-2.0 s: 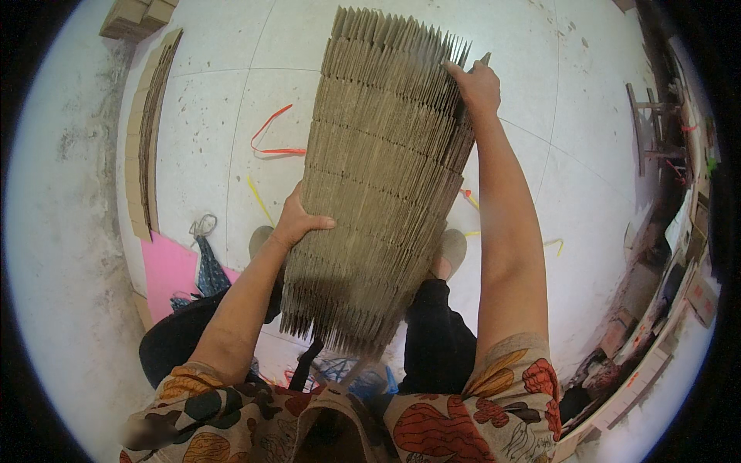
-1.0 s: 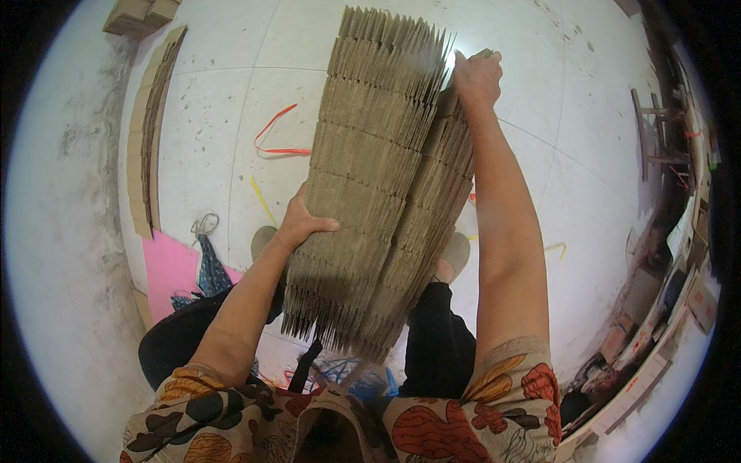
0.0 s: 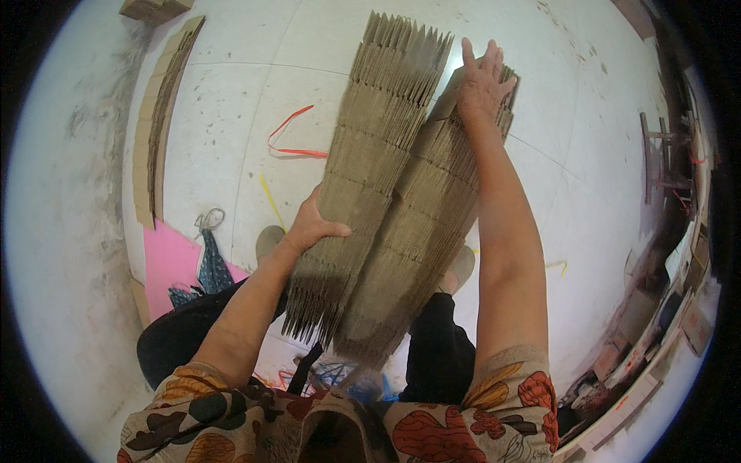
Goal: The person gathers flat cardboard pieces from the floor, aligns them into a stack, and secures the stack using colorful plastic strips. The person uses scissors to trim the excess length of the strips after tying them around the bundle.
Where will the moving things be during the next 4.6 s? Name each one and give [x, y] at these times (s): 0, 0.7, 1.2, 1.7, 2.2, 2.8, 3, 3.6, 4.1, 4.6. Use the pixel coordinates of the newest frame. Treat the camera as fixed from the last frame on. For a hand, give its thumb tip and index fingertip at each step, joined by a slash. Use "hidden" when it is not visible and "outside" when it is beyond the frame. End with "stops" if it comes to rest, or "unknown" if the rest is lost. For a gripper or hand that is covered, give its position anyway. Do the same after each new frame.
large stack of flat cardboard pieces: [396, 191] [392, 190] [396, 191] [398, 194] [395, 195] [400, 209] [364, 227] stops
left hand: [350, 231]/[339, 185] [351, 232]/[336, 182] [350, 224]/[333, 181] [352, 224]/[332, 180] [354, 223]/[337, 181] [351, 223]/[356, 198] [222, 148]/[218, 129] [152, 228]/[152, 232] [160, 219]/[160, 221] [150, 227]/[152, 225]
right hand: [476, 77]/[466, 42] [444, 68]/[410, 44] [443, 66]/[428, 51] [433, 55]/[415, 37] [423, 57]/[408, 40] [353, 210]/[352, 188] [347, 210]/[350, 193] [362, 211]/[362, 189] [370, 209]/[370, 187] [375, 210]/[370, 189]

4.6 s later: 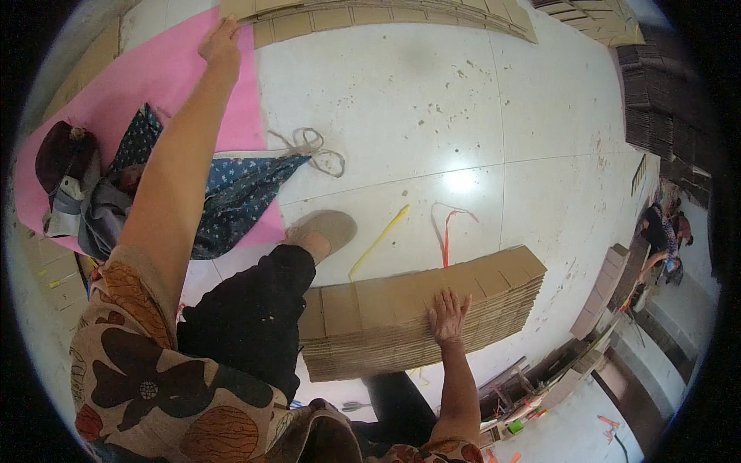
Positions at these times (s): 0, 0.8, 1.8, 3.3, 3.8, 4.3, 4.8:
large stack of flat cardboard pieces: [423, 316] [423, 316] [431, 316] [444, 328] [440, 321] [432, 311] [437, 308]
single flat cardboard piece: [388, 6] [316, 44] [461, 166] [458, 265] [452, 260] hidden hidden
left hand: [231, 22]/[231, 21] [325, 88]/[319, 36] [578, 194]/[591, 180] [437, 295]/[460, 291] [434, 289]/[453, 283] [425, 294]/[440, 270] [429, 296]/[425, 275]
right hand: [431, 311]/[438, 296] [430, 310]/[439, 296] [423, 296]/[437, 288] [431, 303]/[441, 294] [459, 344]/[472, 344] [441, 340]/[442, 331] [442, 339]/[449, 329]

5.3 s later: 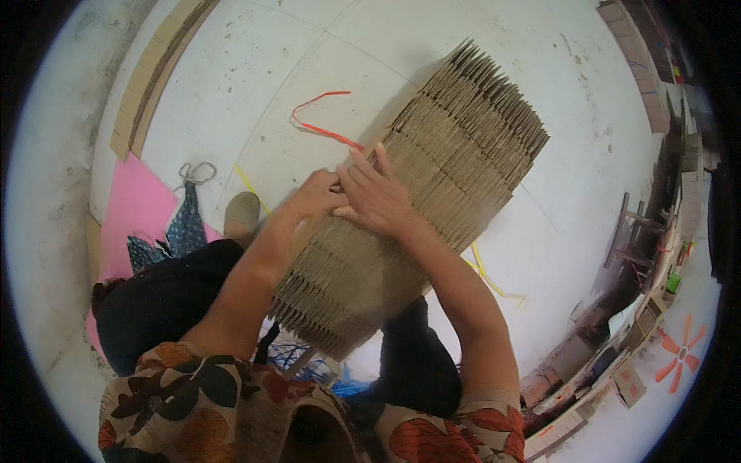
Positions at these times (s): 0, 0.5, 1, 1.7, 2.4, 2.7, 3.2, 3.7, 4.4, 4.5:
large stack of flat cardboard pieces: [405, 203] [405, 201] [408, 204] [412, 221] [426, 228] stops
red plastic strip with yellow end: [318, 130] [329, 130] [351, 114] [490, 197] [440, 203] [433, 201] [427, 198] [491, 244] [442, 212] [442, 208]
left hand: [352, 201]/[351, 192] [328, 116]/[324, 125] [345, 84]/[351, 87] [471, 201]/[468, 201] [459, 234]/[464, 236] [462, 234]/[466, 234] [456, 234]/[464, 238] [467, 237]/[474, 232] [472, 214]/[465, 220] [472, 224]/[464, 229]
right hand: [340, 213]/[349, 175] [338, 207]/[358, 188] [341, 206]/[359, 190] [352, 184]/[347, 166] [439, 247]/[445, 241] [459, 242]/[463, 235] [460, 234]/[457, 239] [557, 263]/[542, 254] [470, 244]/[470, 218] [465, 241]/[467, 221]

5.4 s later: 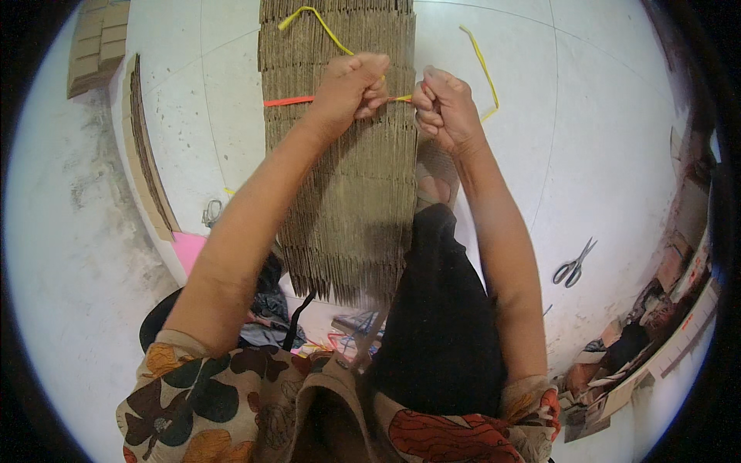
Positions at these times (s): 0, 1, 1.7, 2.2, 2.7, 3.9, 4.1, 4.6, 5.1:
red plastic strip with yellow end: [299, 101] [301, 102] [300, 100] [308, 100] [311, 100] [292, 101] [296, 100] [377, 95] [370, 89]
left hand: [384, 60]/[370, 89] [377, 65]/[363, 89] [504, 85]/[484, 78] [410, 100]/[426, 82] [423, 92]/[419, 90] [413, 89]/[416, 90] [412, 88]/[409, 87] [339, 87]/[330, 61] [299, 206]/[303, 205]
right hand: [430, 71]/[433, 94] [437, 72]/[434, 97] [425, 91]/[418, 84] [419, 88]/[431, 57] [427, 93]/[416, 83] [422, 92]/[430, 88] [428, 89]/[435, 97] [518, 109]/[489, 111] [339, 219]/[305, 183]

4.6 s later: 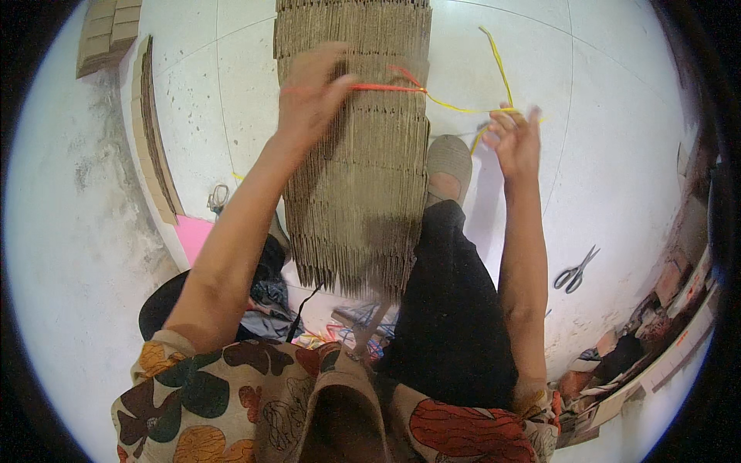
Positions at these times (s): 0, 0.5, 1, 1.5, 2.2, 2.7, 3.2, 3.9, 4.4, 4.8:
red plastic strip with yellow end: [388, 88] [292, 61] stops
yellow plastic strip: [239, 176] [239, 176] [259, 188] [274, 118] [250, 159] [342, 105] [359, 128] [304, 122] [307, 117] [334, 120]
left hand: [350, 76]/[343, 49] [304, 194]/[308, 193] [305, 190]/[309, 198] [271, 98]/[274, 99] [296, 149]/[299, 144] [328, 99]/[340, 89] [341, 124]/[338, 120] [353, 147]/[372, 125] [340, 110]/[343, 113] [348, 116]/[347, 125]
right hand: [527, 109]/[498, 110] [343, 207]/[311, 169] [320, 216]/[302, 186] [307, 196]/[304, 186] [399, 118]/[406, 82] [439, 108]/[436, 92] [416, 90]/[417, 92] [337, 128]/[322, 136] [357, 137]/[342, 120] [360, 130]/[350, 128]

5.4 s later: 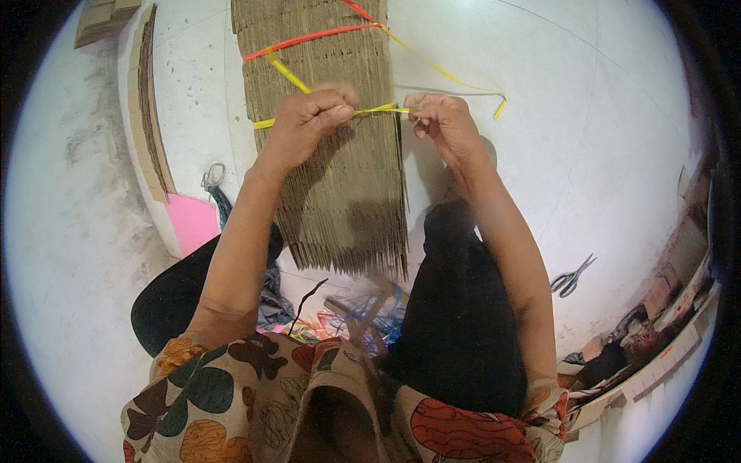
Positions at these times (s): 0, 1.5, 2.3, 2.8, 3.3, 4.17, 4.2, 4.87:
yellow plastic strip: [365, 111] [360, 110] [379, 107] [297, 120] [320, 113] [295, 116] stops
left hand: [350, 110]/[340, 120] [348, 77]/[337, 101] [466, 51]/[437, 61] [417, 110]/[417, 117] [407, 111]/[403, 115] [385, 107]/[379, 105] [383, 108]/[377, 107] [391, 108]/[384, 110]
right hand: [416, 108]/[414, 117] [402, 73]/[412, 95] [407, 94]/[395, 91] [408, 128]/[405, 127] [419, 109]/[412, 102] [401, 113]/[401, 104] [400, 114]/[400, 103] [401, 106]/[397, 98]

